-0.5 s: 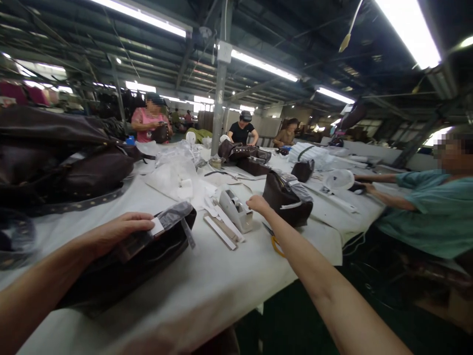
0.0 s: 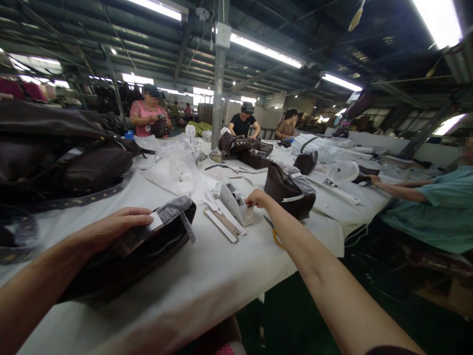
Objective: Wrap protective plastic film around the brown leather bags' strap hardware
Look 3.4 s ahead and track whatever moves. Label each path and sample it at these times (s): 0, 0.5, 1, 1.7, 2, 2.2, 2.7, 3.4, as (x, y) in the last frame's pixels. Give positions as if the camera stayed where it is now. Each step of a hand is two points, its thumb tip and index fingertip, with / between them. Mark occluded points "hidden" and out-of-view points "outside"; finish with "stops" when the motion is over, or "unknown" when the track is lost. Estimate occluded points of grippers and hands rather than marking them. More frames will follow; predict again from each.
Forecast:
brown leather bag with wrapped strap: (129, 254) (123, 262) (119, 269) stops
piece of clear tape: (245, 203) (257, 229) (155, 236) (156, 233) (156, 233) (156, 237) (159, 234) (155, 234)
left hand: (156, 218)/(153, 217) (156, 220)/(156, 221) (157, 230)/(157, 234) (155, 230)/(159, 235) (157, 230)/(156, 235) (158, 228)/(155, 234) (157, 226)/(154, 235) (154, 226)/(156, 234)
right hand: (243, 199)/(245, 201) (256, 220)/(260, 227) (154, 237)/(160, 244) (155, 236)/(165, 245) (154, 236)/(164, 245) (156, 243)/(162, 244) (157, 238)/(166, 233) (153, 241)/(159, 243)

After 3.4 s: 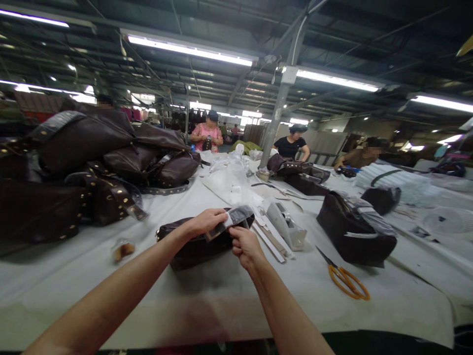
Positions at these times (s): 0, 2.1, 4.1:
left hand: (229, 217)/(227, 224) (182, 222)/(175, 212) unknown
right hand: (227, 228)/(230, 231) (243, 221)/(252, 200) unknown

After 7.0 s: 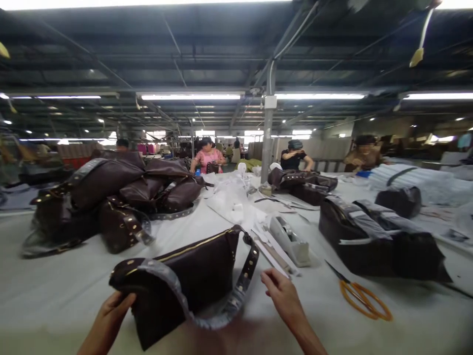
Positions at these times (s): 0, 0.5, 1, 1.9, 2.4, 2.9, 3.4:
brown leather bag with studded strap: (185, 286) (184, 282) (213, 266) (195, 268) (193, 265) (197, 252) (196, 257)
right hand: (260, 273)/(262, 279) (254, 238)/(254, 243) (272, 233)/(271, 225) (276, 265)/(275, 262) (297, 248)/(294, 256) (298, 234)/(295, 241) (273, 267)/(270, 264)

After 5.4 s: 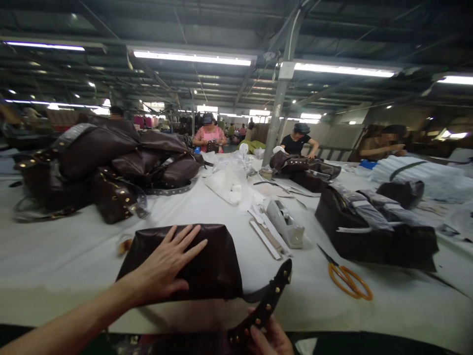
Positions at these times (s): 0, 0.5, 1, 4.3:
brown leather bag with studded strap: (185, 264) (202, 227) (205, 227) hidden
left hand: (188, 280)/(207, 241) (202, 247)/(218, 224) (203, 281)/(212, 268) unknown

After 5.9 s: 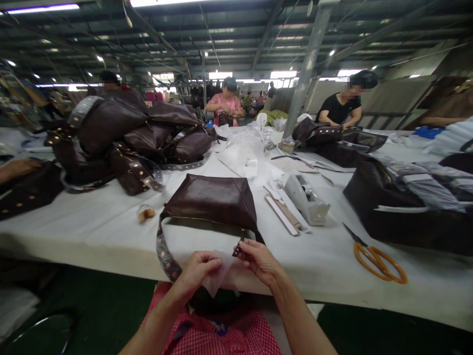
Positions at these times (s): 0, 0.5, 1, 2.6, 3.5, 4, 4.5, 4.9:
small translucent plastic sleeve: (216, 274) (220, 271) (225, 270) hidden (224, 271) (224, 274) (228, 269) (230, 263)
left hand: (222, 263)/(223, 267) (241, 264)/(235, 268) (237, 260)/(232, 265) unknown

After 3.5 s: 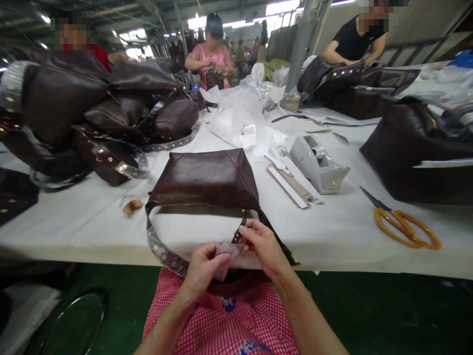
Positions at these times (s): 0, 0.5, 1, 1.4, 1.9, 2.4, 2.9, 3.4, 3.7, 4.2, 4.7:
small translucent plastic sleeve: (224, 259) (224, 263) (228, 259) (229, 252) (234, 240) (235, 226) (239, 227) (239, 226) (238, 225) (237, 221) (240, 219)
left hand: (229, 256)/(224, 261) (230, 255)/(226, 259) (234, 247)/(234, 251) (241, 232)/(239, 239) (243, 219)/(239, 226) (241, 212)/(240, 225) (242, 219)/(242, 221) (238, 217)/(240, 221) (236, 215)/(237, 219) (243, 227)/(236, 217) (246, 217)/(245, 217)
right hand: (239, 227)/(242, 231) (239, 226)/(242, 232) (237, 226)/(240, 232) (237, 227)/(243, 235) (243, 227)/(247, 223) (247, 217)/(249, 214) (252, 214)/(250, 211) (248, 216)/(243, 210) (245, 215)/(242, 216) (245, 212)/(243, 213) (260, 199)/(257, 194)

